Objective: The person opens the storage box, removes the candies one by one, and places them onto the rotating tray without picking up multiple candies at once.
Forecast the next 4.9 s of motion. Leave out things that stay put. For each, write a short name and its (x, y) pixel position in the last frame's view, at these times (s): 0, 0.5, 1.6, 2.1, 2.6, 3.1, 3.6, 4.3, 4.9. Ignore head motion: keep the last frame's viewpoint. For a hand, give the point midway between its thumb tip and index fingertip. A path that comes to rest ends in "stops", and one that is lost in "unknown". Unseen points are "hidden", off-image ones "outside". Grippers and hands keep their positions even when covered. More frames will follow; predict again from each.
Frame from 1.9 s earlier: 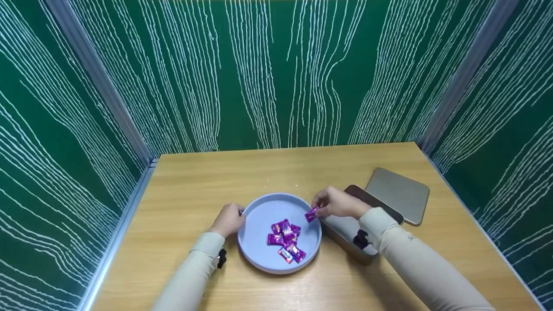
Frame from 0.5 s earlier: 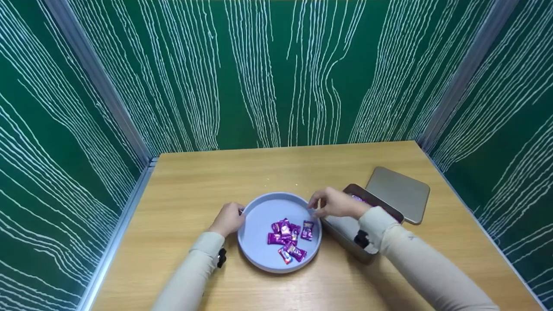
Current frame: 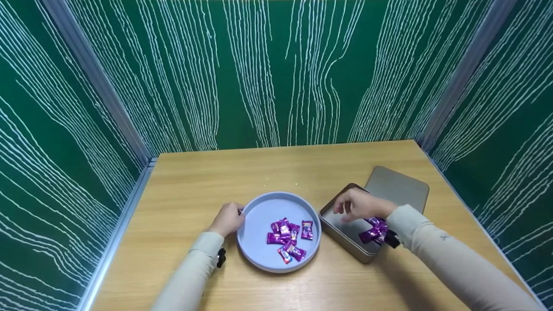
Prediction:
purple wrapped candy: (368, 236) (368, 236) (364, 234) (349, 219) (323, 211) (298, 217) (286, 225) stops
right hand: (349, 217) (372, 229) (377, 232) (365, 218) (338, 210) (313, 215) (301, 223) (304, 219) (340, 207)

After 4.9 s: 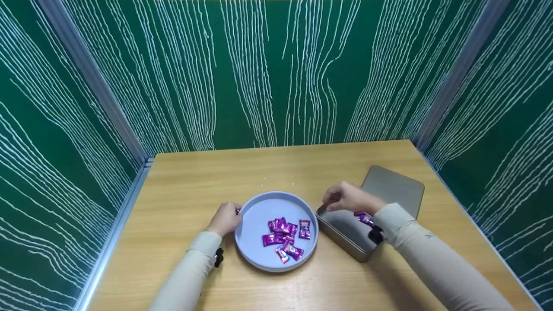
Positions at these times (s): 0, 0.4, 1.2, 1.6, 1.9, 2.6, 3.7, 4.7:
purple wrapped candy: hidden hidden (360, 208) (358, 212) (358, 215) (356, 219) (345, 203) (294, 221)
right hand: (337, 205) (359, 209) (368, 212) (367, 212) (367, 214) (366, 218) (353, 204) (303, 221)

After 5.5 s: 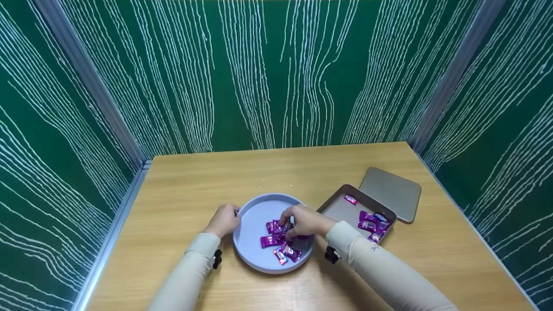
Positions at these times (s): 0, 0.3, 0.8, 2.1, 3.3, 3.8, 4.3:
purple wrapped candy: (366, 225) (366, 225) (366, 225) (366, 225) (361, 224) (361, 219) (354, 205)
right hand: (295, 230) (298, 225) (320, 211) (375, 222) (373, 226) (373, 221) (365, 208)

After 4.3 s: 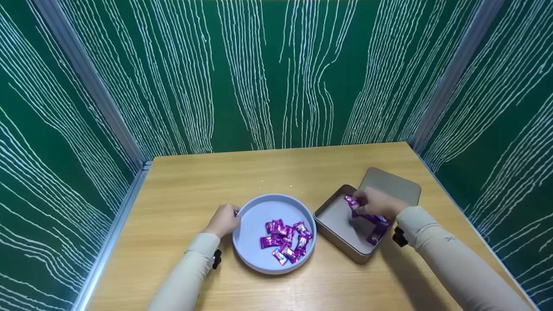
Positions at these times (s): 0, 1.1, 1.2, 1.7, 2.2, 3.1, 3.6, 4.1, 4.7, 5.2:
purple wrapped candy: (353, 206) (320, 199) (315, 201) (297, 214) (291, 224) hidden hidden hidden hidden hidden
right hand: (365, 208) (330, 203) (326, 204) (309, 216) (302, 224) (306, 223) (336, 211) (366, 224) (380, 234) (378, 233)

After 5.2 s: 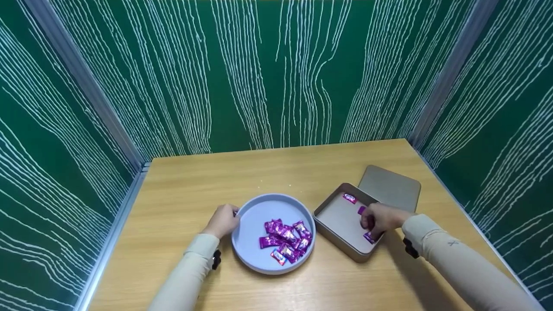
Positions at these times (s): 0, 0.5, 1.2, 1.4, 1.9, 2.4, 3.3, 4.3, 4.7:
purple wrapped candy: (369, 236) (358, 232) (352, 227) (347, 222) (329, 210) (305, 208) (286, 231) stops
right hand: (378, 231) (370, 228) (365, 225) (361, 219) (344, 209) (321, 207) (298, 229) (317, 210) (340, 206)

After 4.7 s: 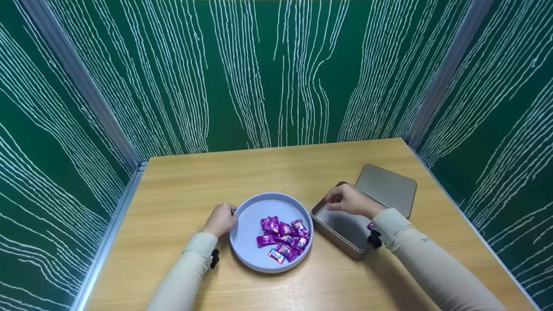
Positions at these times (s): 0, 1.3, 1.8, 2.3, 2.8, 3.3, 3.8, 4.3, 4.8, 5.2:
purple wrapped candy: hidden (357, 211) (354, 217) (353, 216) (352, 211) (337, 199) (312, 201) (292, 210) (281, 223) (286, 224)
right hand: (337, 204) (365, 214) (366, 213) (365, 217) (364, 211) (347, 200) (322, 201) (302, 212) (294, 224) (295, 222)

